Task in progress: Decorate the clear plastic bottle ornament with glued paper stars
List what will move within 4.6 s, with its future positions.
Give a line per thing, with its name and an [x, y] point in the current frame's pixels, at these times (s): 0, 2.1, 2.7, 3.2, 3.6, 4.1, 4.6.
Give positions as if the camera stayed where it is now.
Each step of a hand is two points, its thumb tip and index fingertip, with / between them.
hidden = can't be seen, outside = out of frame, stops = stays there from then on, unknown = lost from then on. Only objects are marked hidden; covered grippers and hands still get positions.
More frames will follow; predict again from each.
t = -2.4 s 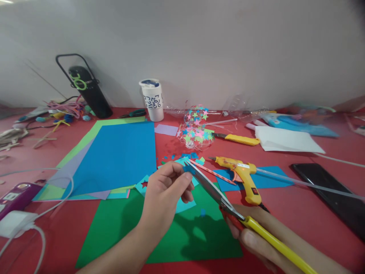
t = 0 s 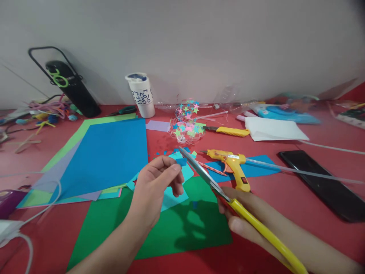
yellow-handled scissors: [230, 201] hidden [225, 205] [225, 205] [225, 205] [225, 206] [223, 208]

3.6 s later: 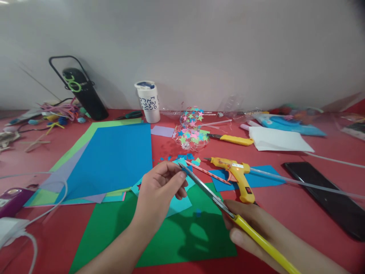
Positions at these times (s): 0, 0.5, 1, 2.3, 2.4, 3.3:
yellow-handled scissors: [231, 215] [231, 216] [229, 217] [234, 209] [246, 203] [251, 203]
small blue paper star cutout: [185, 170] [185, 172] [184, 172] [191, 178] [208, 198] [223, 215]
left hand: [187, 173]/[184, 177] [187, 173]/[183, 180] [187, 174]/[182, 181] [195, 180]/[189, 185] [207, 197]/[203, 200] [223, 222]/[219, 222]
right hand: [223, 231]/[229, 234] [225, 230]/[231, 234] [220, 231]/[235, 241] [218, 218]/[230, 232] [220, 207]/[227, 219] [225, 212]/[230, 220]

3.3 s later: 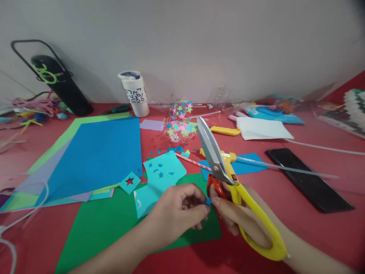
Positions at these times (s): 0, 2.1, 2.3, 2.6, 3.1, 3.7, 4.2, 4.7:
yellow-handled scissors: [234, 189] [218, 205] [218, 205] [219, 205] [220, 205] [220, 205] [218, 203] [216, 203]
small blue paper star cutout: [209, 202] [168, 161] stops
left hand: [208, 209]/[205, 209] [169, 163]/[167, 169] [170, 163]/[167, 167] [170, 163]/[167, 168] [169, 163]/[166, 168] [169, 163]/[165, 168] [170, 163]/[167, 169] [167, 162]/[165, 168]
right hand: [210, 199]/[215, 206] [214, 231]/[217, 225] [214, 230]/[214, 222] [217, 228]/[216, 223] [216, 230]/[217, 227] [216, 228]/[218, 226] [213, 225]/[221, 225] [210, 224]/[216, 223]

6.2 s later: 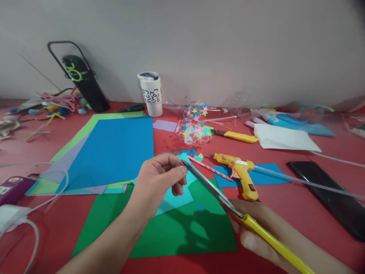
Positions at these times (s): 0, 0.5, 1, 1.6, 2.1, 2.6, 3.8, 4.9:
yellow-handled scissors: [238, 214] [235, 213] [234, 215] [235, 216] [248, 204] [255, 197] [252, 194] [260, 184]
small blue paper star cutout: [185, 166] [186, 165] [189, 167] [189, 167] [197, 173] [228, 214] [200, 207] [174, 180]
left hand: [187, 167]/[182, 172] [189, 167]/[185, 172] [191, 168]/[187, 173] [191, 168]/[187, 174] [199, 174]/[193, 181] [233, 217]/[225, 216] [201, 212]/[201, 207] [178, 177]/[178, 178]
right hand: [236, 237]/[235, 236] [235, 236]/[236, 237] [232, 235]/[236, 240] [232, 236]/[236, 242] [230, 208]/[233, 221] [224, 206]/[223, 217] [227, 198]/[236, 209] [234, 186]/[259, 213]

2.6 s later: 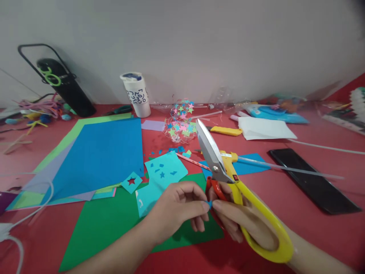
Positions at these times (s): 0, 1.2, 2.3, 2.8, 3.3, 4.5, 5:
yellow-handled scissors: [236, 186] [232, 184] [238, 174] [237, 172] [238, 173] [237, 177] [233, 176]
small blue paper star cutout: [210, 205] [188, 202] [162, 179] hidden hidden hidden hidden
left hand: [214, 207]/[207, 207] [189, 207]/[190, 202] [165, 176]/[166, 176] [176, 153]/[178, 149] [182, 153]/[184, 154] unknown
right hand: [208, 198]/[208, 209] [209, 191]/[218, 200] [215, 178]/[237, 200] [216, 177]/[232, 196] [218, 178]/[228, 192] [217, 183]/[229, 196] [215, 184]/[227, 195]

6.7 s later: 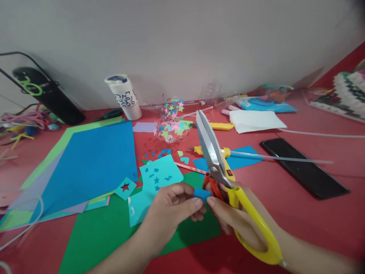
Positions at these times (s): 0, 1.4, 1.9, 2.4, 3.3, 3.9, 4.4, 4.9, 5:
yellow-handled scissors: [232, 190] [210, 208] [211, 207] [211, 207] [211, 206] [208, 204] [210, 204] [216, 207] [216, 207]
small blue paper scrap: [201, 195] [159, 167] [159, 167] [158, 167] [158, 167] [159, 167] [161, 169] stops
left hand: [208, 200]/[198, 201] [161, 171]/[160, 178] [162, 171]/[159, 178] [161, 171]/[159, 178] [161, 170]/[159, 177] [157, 165]/[155, 170] [160, 170]/[156, 178] [162, 168]/[160, 176] [162, 169]/[159, 177]
right hand: [205, 199]/[212, 206] [210, 241]/[216, 223] [205, 231]/[209, 227] unknown

